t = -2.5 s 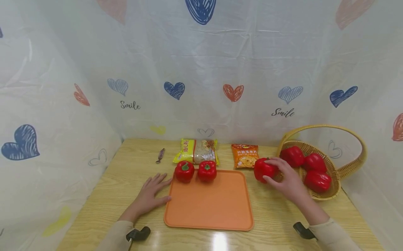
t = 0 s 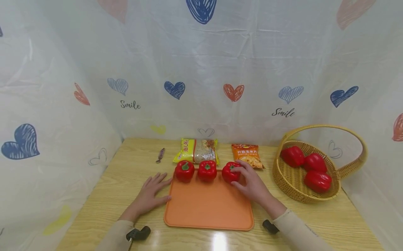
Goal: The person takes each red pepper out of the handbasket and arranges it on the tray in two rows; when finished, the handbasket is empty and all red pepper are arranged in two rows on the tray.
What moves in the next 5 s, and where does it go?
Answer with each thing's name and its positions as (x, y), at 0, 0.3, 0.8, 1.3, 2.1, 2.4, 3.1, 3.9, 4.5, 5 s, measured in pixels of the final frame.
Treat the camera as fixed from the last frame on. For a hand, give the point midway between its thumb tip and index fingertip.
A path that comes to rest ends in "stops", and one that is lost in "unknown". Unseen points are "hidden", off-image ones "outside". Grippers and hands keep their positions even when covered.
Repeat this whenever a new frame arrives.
red bell pepper: (318, 181) (318, 181) (318, 181) (318, 181) (318, 181) (318, 181) (318, 181) (316, 180) (310, 179) (302, 177)
right hand: (230, 179) (230, 179) (234, 180) (244, 181) (266, 181) (275, 181) (294, 179) (313, 179) (309, 180) (303, 180)

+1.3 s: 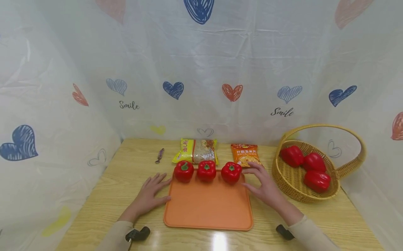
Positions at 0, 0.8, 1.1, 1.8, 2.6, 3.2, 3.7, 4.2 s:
red bell pepper: (317, 181) (317, 181) (317, 181) (317, 181) (315, 179) (309, 178) (301, 177) (301, 176)
right hand: (243, 181) (266, 180) (274, 180) (293, 179) (312, 178) (309, 180) (302, 179) (302, 179)

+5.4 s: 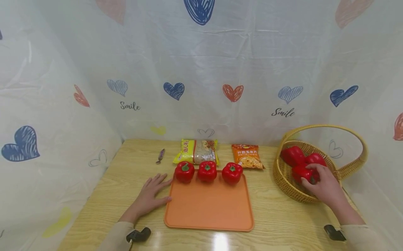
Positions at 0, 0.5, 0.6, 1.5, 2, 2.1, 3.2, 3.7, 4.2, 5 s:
red bell pepper: (303, 175) (306, 175) (306, 175) (303, 176) (299, 175) (298, 175) (284, 180) (270, 185) (258, 188) (239, 193)
right hand: (306, 176) (305, 175) (306, 175) (301, 173) (296, 173) (295, 173) (279, 181) (265, 186) (251, 189) (231, 193)

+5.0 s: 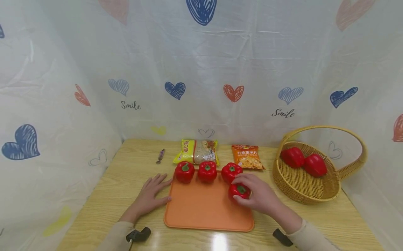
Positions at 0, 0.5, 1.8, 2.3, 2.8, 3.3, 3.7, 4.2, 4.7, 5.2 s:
red bell pepper: (239, 192) (228, 194) (190, 194) (185, 195) (184, 194) stops
right hand: (231, 193) (219, 196) (181, 197) (177, 197) (176, 197) unknown

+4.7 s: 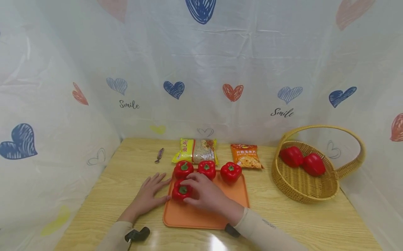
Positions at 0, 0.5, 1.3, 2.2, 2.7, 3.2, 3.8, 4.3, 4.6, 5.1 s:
right hand: (180, 195) (192, 193) (216, 190) (246, 184) (263, 179) (278, 169) (289, 159) (291, 155) (292, 152) (287, 150)

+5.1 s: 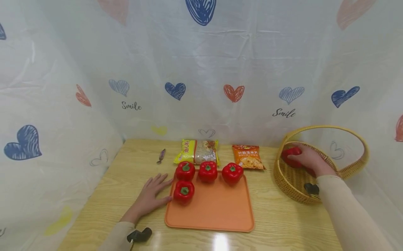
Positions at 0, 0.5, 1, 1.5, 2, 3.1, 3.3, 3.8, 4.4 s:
red bell pepper: (292, 157) (291, 159) (291, 161) (292, 162) (295, 162) (297, 164) (298, 165) (298, 166) (289, 169)
right hand: (290, 151) (289, 156) (288, 158) (290, 158) (294, 158) (298, 164) (298, 166) (300, 168) (291, 174)

